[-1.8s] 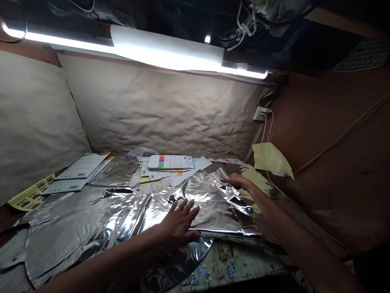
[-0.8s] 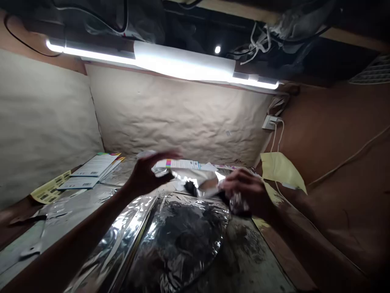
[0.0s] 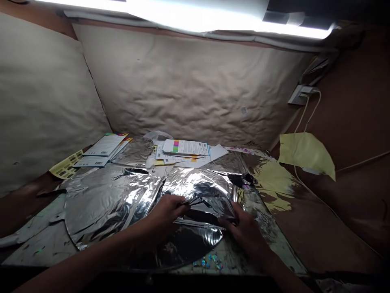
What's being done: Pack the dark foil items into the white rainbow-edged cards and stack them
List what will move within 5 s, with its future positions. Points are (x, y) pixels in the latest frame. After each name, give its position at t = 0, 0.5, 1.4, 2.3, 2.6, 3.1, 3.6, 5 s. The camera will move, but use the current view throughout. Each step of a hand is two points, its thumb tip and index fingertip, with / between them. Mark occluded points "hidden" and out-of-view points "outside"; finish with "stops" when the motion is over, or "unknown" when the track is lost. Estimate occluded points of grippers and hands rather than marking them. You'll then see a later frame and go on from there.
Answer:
silver foil balloon: (206, 212) (209, 226) (200, 212) (213, 206) (211, 203) (208, 202) (209, 206) (222, 220)
left hand: (190, 204)/(184, 213) (187, 230)/(203, 212) (193, 201)/(186, 202) (201, 214)/(204, 192) (202, 215)/(203, 191) (199, 214)/(202, 191) (197, 220)/(196, 195) (210, 234)/(204, 242)
right hand: (222, 218)/(222, 199) (235, 242)/(225, 227) (223, 202)/(226, 210) (234, 203)/(232, 195) (230, 201)/(227, 189) (214, 214)/(217, 194) (225, 204)/(228, 187) (232, 232)/(229, 225)

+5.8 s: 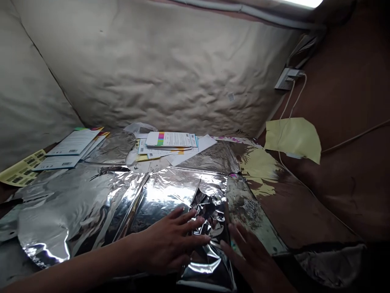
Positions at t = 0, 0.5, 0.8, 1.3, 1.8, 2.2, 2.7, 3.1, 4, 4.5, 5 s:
silver foil balloon: (208, 238) (214, 231) (216, 207) (211, 202) (213, 228) (212, 209) (212, 211) (212, 211) (210, 245) (205, 218) (193, 172)
left hand: (188, 261)/(212, 240) (192, 237)/(209, 220) (199, 215)/(200, 199) (195, 210)/(192, 182) (192, 229)/(195, 234) (195, 216)/(188, 226) (209, 232)/(207, 196) (208, 231)/(207, 197) outside/(211, 249) (186, 210)/(194, 201) (167, 156)/(169, 149)
right hand: (229, 288)/(221, 242) (228, 243)/(217, 227) (225, 211)/(223, 206) (222, 201)/(231, 187) (230, 246)/(221, 239) (223, 206)/(237, 225) (221, 200)/(224, 210) (224, 197)/(226, 191) (266, 270)/(240, 282) (218, 229)/(207, 225) (200, 170)/(198, 169)

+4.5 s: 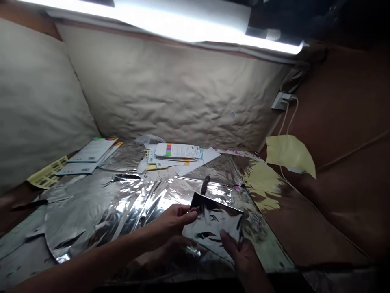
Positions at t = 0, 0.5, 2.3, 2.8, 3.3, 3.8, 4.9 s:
silver foil balloon: (213, 224) (200, 181) (222, 174) (219, 183) (232, 165) (224, 176) hidden
white rainbow-edged card sleeve: (177, 151) (177, 151) (201, 189) (192, 185) (191, 171) (195, 172) (196, 171)
left hand: (197, 215)/(202, 208) (176, 165)/(178, 159) (199, 205)/(206, 171) (203, 205)/(208, 175) (195, 187)/(200, 156) (197, 188)/(207, 161) (206, 187)/(208, 157)
right hand: (225, 234)/(214, 232) (207, 179)/(205, 179) (230, 172)/(231, 171) (227, 176)/(227, 176) (240, 165)/(239, 165) (226, 170)/(220, 169) (217, 175)/(223, 165)

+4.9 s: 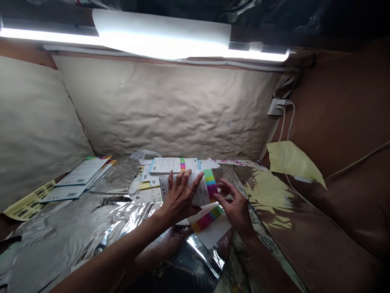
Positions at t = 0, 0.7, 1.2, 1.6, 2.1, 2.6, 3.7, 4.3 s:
white rainbow-edged card sleeve: (190, 189) (191, 245) (191, 252) (190, 251) (195, 256) (207, 259) (206, 257) (173, 253)
left hand: (202, 207)/(202, 173) (196, 205)/(196, 200) (184, 206)/(193, 205) (188, 206)/(195, 203) (189, 211)/(196, 212) (185, 225)/(193, 221) (184, 233)/(185, 215) (183, 213)/(187, 212)
right hand: (213, 194)/(220, 180) (206, 208)/(204, 195) (211, 207)/(202, 199) (195, 222)/(193, 215) (197, 218)/(195, 219) (196, 221)/(195, 223) (200, 221)/(197, 209) (192, 211)/(195, 209)

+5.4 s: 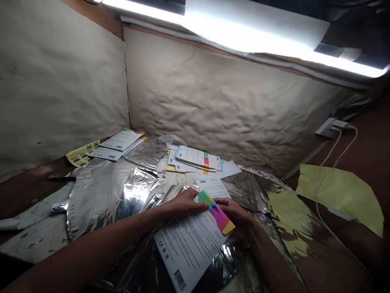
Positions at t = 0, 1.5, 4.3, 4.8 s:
white rainbow-edged card sleeve: (193, 238) (201, 220) hidden (196, 157)
silver foil balloon: (122, 199) (122, 199) (118, 210) (120, 204)
left hand: (211, 207)/(208, 209) (210, 201)/(210, 200) (138, 172)/(139, 169) unknown
right hand: (216, 206)/(208, 203) (223, 194)/(220, 205) unknown

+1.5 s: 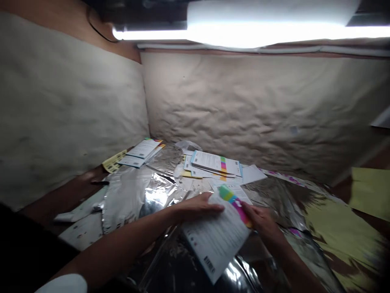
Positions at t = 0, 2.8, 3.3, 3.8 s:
white rainbow-edged card sleeve: (218, 229) hidden (211, 162) (205, 162)
silver foil balloon: (146, 203) (147, 213) (148, 208) (150, 203)
left hand: (224, 209)/(226, 207) (156, 177)/(157, 174) unknown

